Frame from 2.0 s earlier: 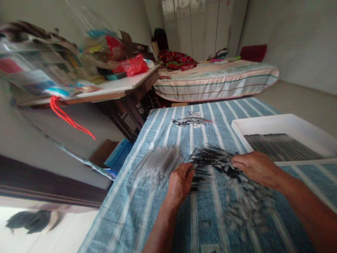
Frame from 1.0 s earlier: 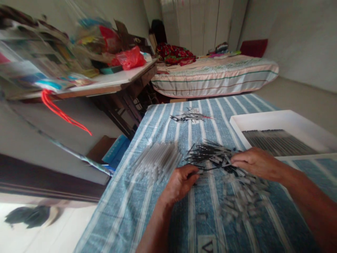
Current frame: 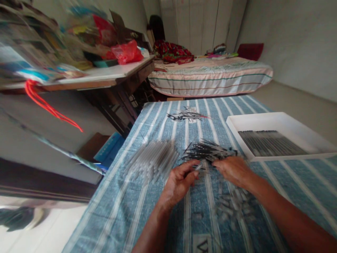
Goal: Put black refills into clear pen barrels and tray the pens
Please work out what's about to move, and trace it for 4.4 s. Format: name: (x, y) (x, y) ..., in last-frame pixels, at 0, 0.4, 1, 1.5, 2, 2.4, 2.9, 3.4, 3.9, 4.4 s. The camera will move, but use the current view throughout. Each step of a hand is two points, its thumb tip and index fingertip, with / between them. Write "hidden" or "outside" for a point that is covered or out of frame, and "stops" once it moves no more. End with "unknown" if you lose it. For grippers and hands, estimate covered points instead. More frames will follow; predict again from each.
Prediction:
clear pen barrel: (197, 169) (200, 169) (200, 170) (200, 171) stops
left hand: (198, 173)/(200, 164) (200, 177)/(205, 167) (203, 177)/(206, 168) (202, 176)/(206, 168) (203, 178)/(209, 179) (203, 180)/(208, 183) (204, 178)/(206, 183) (205, 178)/(206, 183) (205, 178)/(209, 181) (205, 178)/(207, 179)

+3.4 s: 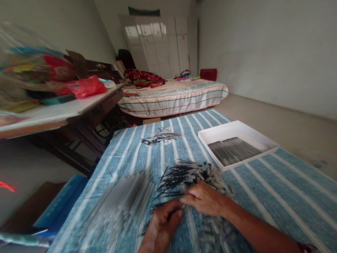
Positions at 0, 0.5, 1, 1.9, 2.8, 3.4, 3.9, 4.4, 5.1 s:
clear pen barrel: (180, 206) (181, 206) (180, 206) (164, 194) (157, 205) (161, 206) (162, 206) (163, 205) (169, 198)
clear pen cap: hidden hidden hidden hidden (187, 212) (185, 209) (183, 210) (181, 209) hidden
left hand: (183, 212)/(186, 217) (184, 212)/(189, 213) (184, 212)/(188, 211) (167, 199)/(166, 206) (160, 199)/(158, 198) (159, 199)/(156, 200) (161, 199)/(158, 201) (165, 198)/(163, 201) (175, 196)/(175, 197)
right hand: (182, 202)/(193, 209) (182, 201)/(194, 211) (181, 199)/(196, 210) (204, 212)/(199, 214) (187, 217)/(186, 215) (183, 216)/(182, 211) (180, 215)/(182, 209) (181, 213)/(183, 214) (183, 203)/(185, 210)

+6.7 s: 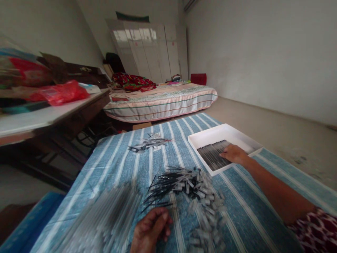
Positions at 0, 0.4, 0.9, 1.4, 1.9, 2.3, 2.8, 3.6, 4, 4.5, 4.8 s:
clear pen barrel: hidden hidden hidden hidden hidden (134, 196) (148, 192) (147, 198) (149, 196) stops
black pen refill: hidden hidden (166, 214) (165, 212) (164, 210) (164, 211) (163, 211) (165, 210) (165, 208) stops
left hand: (168, 212)/(169, 215) (151, 212)/(153, 212) (134, 221)/(137, 214) (136, 215)/(137, 219) (133, 213)/(134, 219) (136, 201)/(138, 205) (151, 192)/(150, 186) (151, 199)/(152, 195) (153, 200)/(154, 195) (156, 200)/(156, 196) (156, 200)/(156, 196)
right hand: (220, 154)/(224, 158) (213, 157)/(219, 163) (177, 209)/(187, 216) (175, 212)/(183, 219) (174, 210)/(180, 215) (173, 211)/(178, 213) (173, 211)/(177, 212) (174, 210)/(179, 213) (173, 210)/(177, 212) stops

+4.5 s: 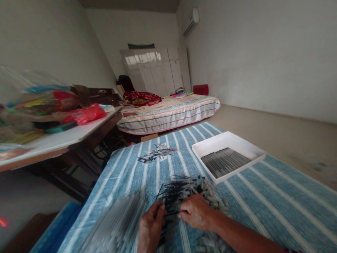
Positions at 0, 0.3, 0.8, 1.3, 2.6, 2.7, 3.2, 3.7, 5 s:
clear pen barrel: (158, 201) (159, 200) (159, 201) (159, 200) (165, 206) (165, 207) (157, 207) (155, 214) (163, 212)
black pen refill: (173, 213) (173, 213) (172, 213) (172, 212) (175, 214) (175, 214) (176, 218) (174, 218) (169, 204)
left hand: (164, 206)/(164, 202) (164, 206)/(164, 202) (166, 206)/(165, 203) (166, 206)/(165, 204) (167, 208)/(168, 206) (167, 209)/(169, 205) (159, 211)/(162, 206) (157, 213)/(162, 210) (164, 216)/(170, 213)
right hand: (179, 218)/(184, 217) (179, 218)/(184, 217) (179, 218)/(183, 218) (179, 218)/(183, 219) (180, 217)/(184, 219) (181, 217)/(184, 220) (184, 218)/(189, 223) (182, 216)/(186, 219) (179, 201)/(178, 204)

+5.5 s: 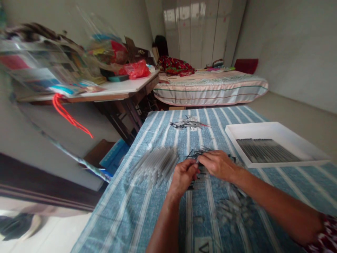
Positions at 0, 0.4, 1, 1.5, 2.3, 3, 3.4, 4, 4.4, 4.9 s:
clear pen barrel: (196, 163) (192, 157) (192, 157) (194, 159) (196, 161) (197, 163) (199, 165) (202, 167) (205, 169) (209, 170)
black pen refill: (197, 161) (194, 150) hidden hidden hidden hidden hidden hidden hidden hidden
left hand: (198, 165)/(200, 166) (193, 161)/(193, 158) (194, 161)/(194, 153) (195, 162)/(197, 156) (198, 164)/(199, 158) (199, 165)/(200, 159) (201, 167)/(202, 161) (204, 169)/(206, 164) (209, 173)/(210, 169) (212, 174)/(214, 169)
right hand: (202, 162)/(200, 163) (217, 154)/(212, 155) (216, 169)/(214, 171) (216, 169)/(214, 170) (215, 171)/(215, 172) (216, 169)/(214, 169) (215, 173)/(215, 173) (215, 171)/(214, 170) (218, 174)/(218, 173) (217, 171)/(217, 170)

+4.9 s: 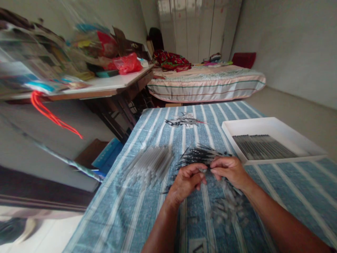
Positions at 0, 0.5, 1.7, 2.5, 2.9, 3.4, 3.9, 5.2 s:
clear pen barrel: (203, 170) (205, 173) (203, 173) (202, 174) (204, 175) (203, 175) (203, 176) (251, 139)
left hand: (206, 175)/(209, 169) (208, 177)/(210, 172) (206, 177)/(207, 185) (206, 179)/(207, 186) (207, 179)/(208, 186) (207, 180)/(208, 185) (207, 181)/(207, 182) (206, 180)/(204, 182)
right hand: (212, 171)/(212, 170) (211, 173)/(210, 172) (206, 173)/(210, 180) (204, 174)/(209, 178) (203, 176)/(210, 179) (204, 174)/(211, 180) (204, 174)/(212, 179) (250, 142)/(257, 148)

